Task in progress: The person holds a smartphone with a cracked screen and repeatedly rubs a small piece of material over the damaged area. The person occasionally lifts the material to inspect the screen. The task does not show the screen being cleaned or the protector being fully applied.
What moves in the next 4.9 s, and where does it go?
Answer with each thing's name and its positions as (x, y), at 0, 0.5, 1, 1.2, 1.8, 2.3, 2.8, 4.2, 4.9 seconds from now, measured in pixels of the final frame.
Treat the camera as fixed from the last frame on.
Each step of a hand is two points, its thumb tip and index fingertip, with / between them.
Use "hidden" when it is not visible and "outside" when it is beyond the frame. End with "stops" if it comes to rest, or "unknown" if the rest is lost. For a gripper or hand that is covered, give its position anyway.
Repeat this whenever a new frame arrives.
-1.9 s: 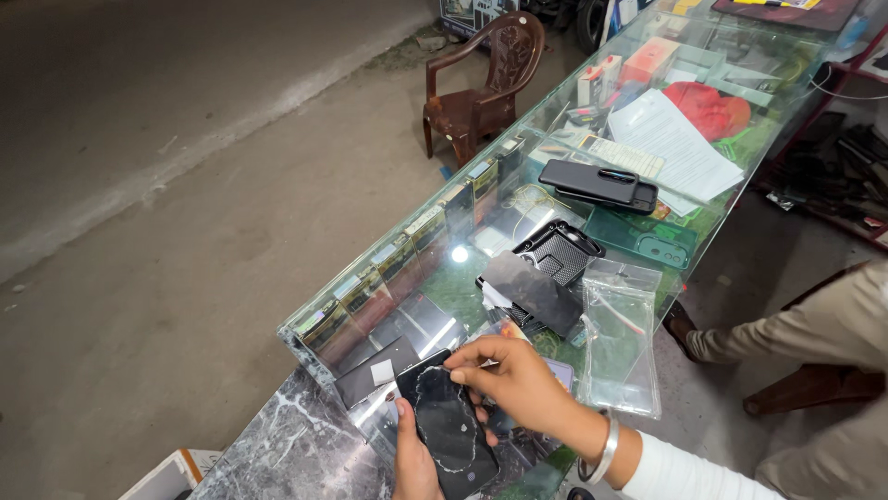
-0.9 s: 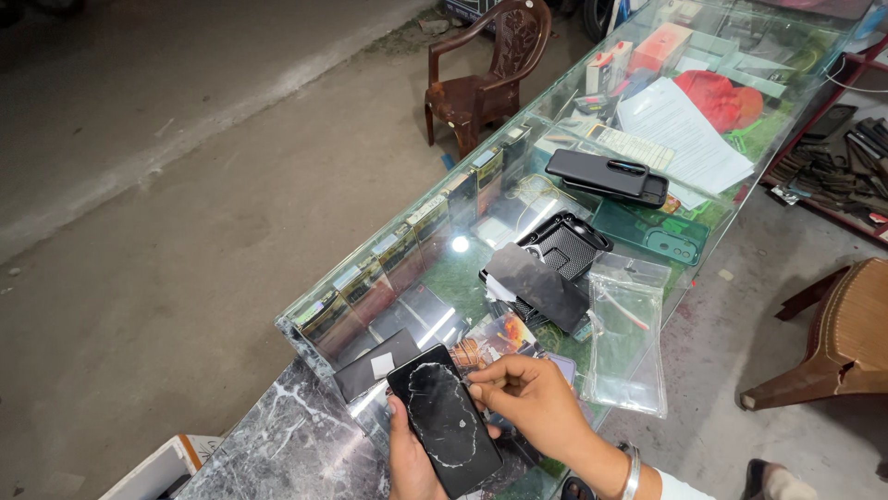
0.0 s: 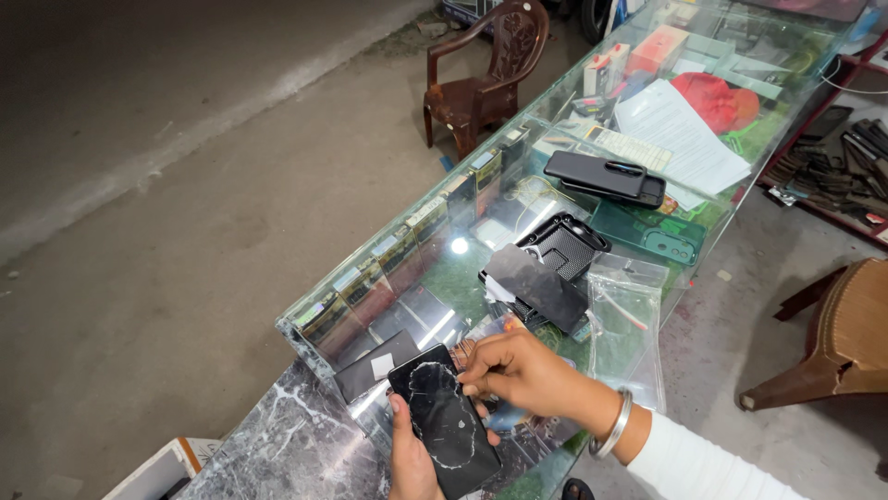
left hand: (386, 397)/(466, 391) (385, 397)/(465, 388) (383, 396)/(466, 392) (383, 397)/(464, 389) (383, 398)/(463, 384) (385, 403)/(464, 392) (395, 402)/(466, 392) (385, 403)/(463, 390) (384, 401)/(445, 385)

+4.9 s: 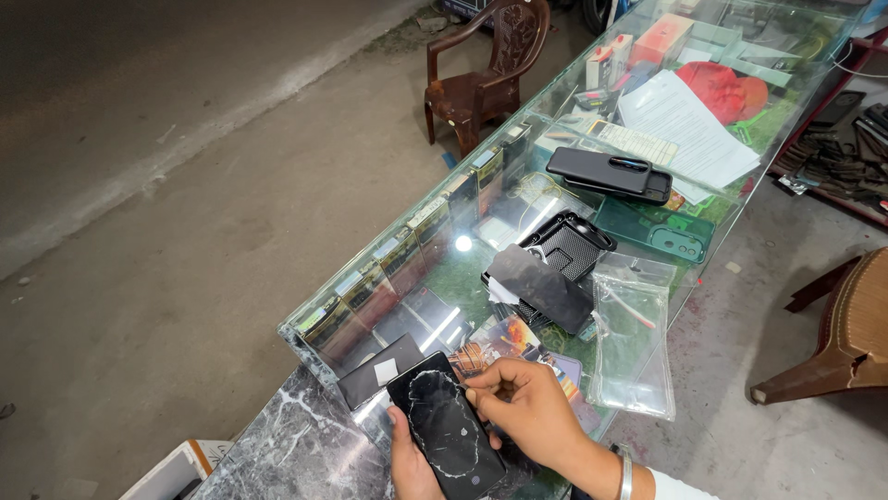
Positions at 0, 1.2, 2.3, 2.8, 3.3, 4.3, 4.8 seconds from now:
small thin blade-like piece: (462, 387) (473, 376) (515, 344) (510, 339) (463, 370) (460, 376) (460, 379)
right hand: (477, 396)/(467, 391) (485, 381)/(480, 374) (533, 353)/(518, 337) (514, 353)/(499, 328) (479, 378)/(465, 371) (469, 381)/(461, 375) (470, 386)/(463, 382)

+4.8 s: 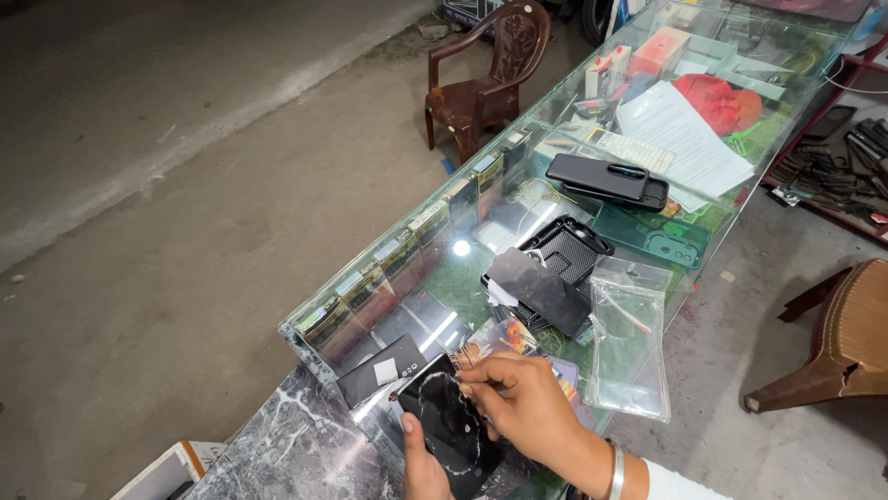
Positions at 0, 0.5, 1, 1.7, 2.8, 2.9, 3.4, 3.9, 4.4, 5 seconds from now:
small thin blade-like piece: (458, 381) (461, 367) (450, 369) (448, 369) (430, 370) (428, 370) (427, 368) (431, 364) (435, 370) (423, 376)
left hand: (401, 404)/(449, 377) (389, 408)/(456, 383) (401, 401)/(455, 380) (402, 404)/(465, 385) (402, 396)/(477, 386) (397, 396)/(478, 392) (398, 395)/(469, 388) (394, 396)/(469, 380) (398, 401)/(469, 382) (405, 398)/(475, 388)
right hand: (468, 387)/(461, 383) (470, 372)/(460, 359) (459, 373)/(455, 370) (464, 369)/(453, 366) (460, 378)/(440, 371) (453, 380)/(430, 367) (464, 378)/(432, 369) (447, 371)/(435, 359) (457, 375)/(440, 367) (458, 381)/(428, 378)

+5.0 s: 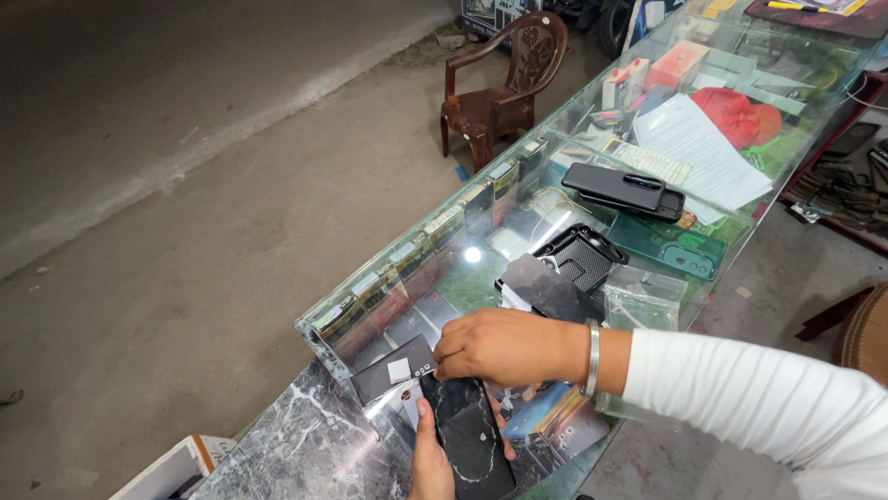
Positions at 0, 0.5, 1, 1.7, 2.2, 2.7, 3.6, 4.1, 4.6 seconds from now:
black smartphone with damaged screen: (468, 433) (467, 433) (466, 431) (468, 435) (467, 434) (465, 430) (467, 430) (462, 431) (433, 410)
small thin blade-like piece: (436, 376) (428, 379) (437, 373) (433, 378) (428, 372) (428, 376) (451, 369) (446, 367) (507, 408)
left hand: (416, 398)/(485, 392) (416, 395)/(483, 391) (415, 398)/(482, 389) (417, 397)/(484, 395) (414, 394)/(484, 390) (413, 389)/(486, 389) (418, 391)/(486, 389) (407, 396)/(469, 382) (381, 428)/(433, 367)
right hand: (470, 383)/(441, 378) (464, 377)/(450, 377) (472, 378)/(444, 371) (469, 385)/(439, 380) (464, 383)/(437, 375) (463, 377)/(440, 382) (466, 376)/(455, 352) (459, 376)/(456, 359) (516, 426)/(516, 417)

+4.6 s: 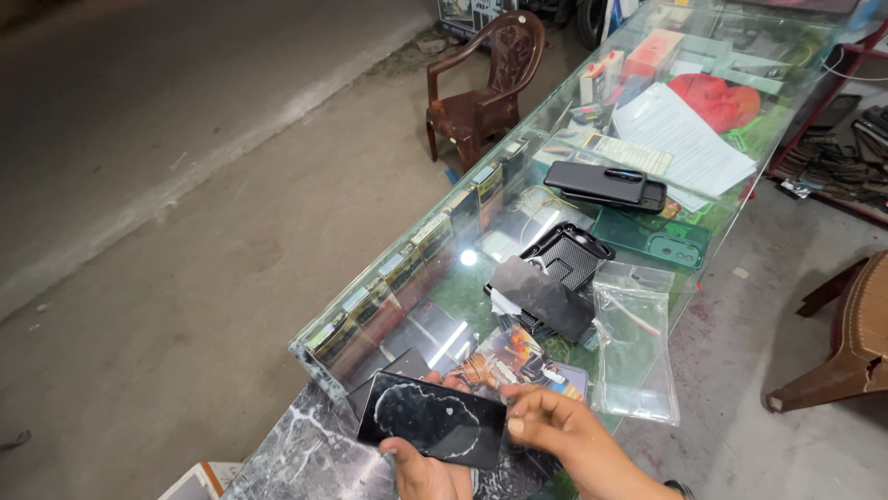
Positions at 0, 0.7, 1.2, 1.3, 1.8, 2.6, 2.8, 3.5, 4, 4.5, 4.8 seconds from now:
black smartphone with damaged screen: (433, 421) (457, 445) (442, 410) (441, 409) (454, 412) (459, 426) stops
small thin blade-like piece: (506, 412) (438, 403) (447, 386) (465, 361) (442, 369) (428, 387) stops
left hand: (381, 444)/(431, 377) (437, 435)/(432, 384) (373, 403)/(414, 363) (376, 402)/(446, 364) (403, 395)/(457, 370) (405, 399)/(477, 393) (403, 397)/(476, 392) (402, 394)/(474, 389) (400, 393)/(473, 386) (399, 391)/(473, 381) (401, 385)/(477, 381)
right hand: (517, 431)/(516, 421) (463, 423)/(458, 425) (466, 389)/(458, 384) (476, 362)/(468, 351) (460, 371)/(445, 365) (462, 400)/(430, 385) (462, 396)/(434, 383) (452, 384)/(436, 381) (444, 384)/(432, 381) (442, 382)/(431, 381) (463, 407)/(440, 406)

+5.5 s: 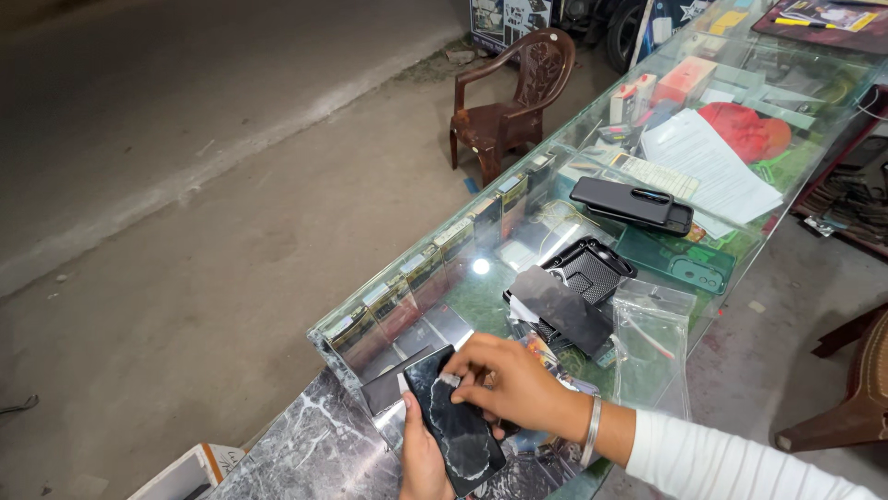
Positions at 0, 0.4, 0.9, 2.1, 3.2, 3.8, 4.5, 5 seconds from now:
small thin blade-like piece: (450, 379) (449, 376) (485, 343) (459, 376) (452, 376) (458, 375) (447, 378) (444, 377)
right hand: (459, 396)/(455, 380) (463, 387)/(448, 363) (491, 341)/(495, 336) (481, 380)/(467, 377) (481, 382)/(459, 379) (475, 384)/(460, 372) (474, 397)/(450, 375) (470, 395)/(444, 378)

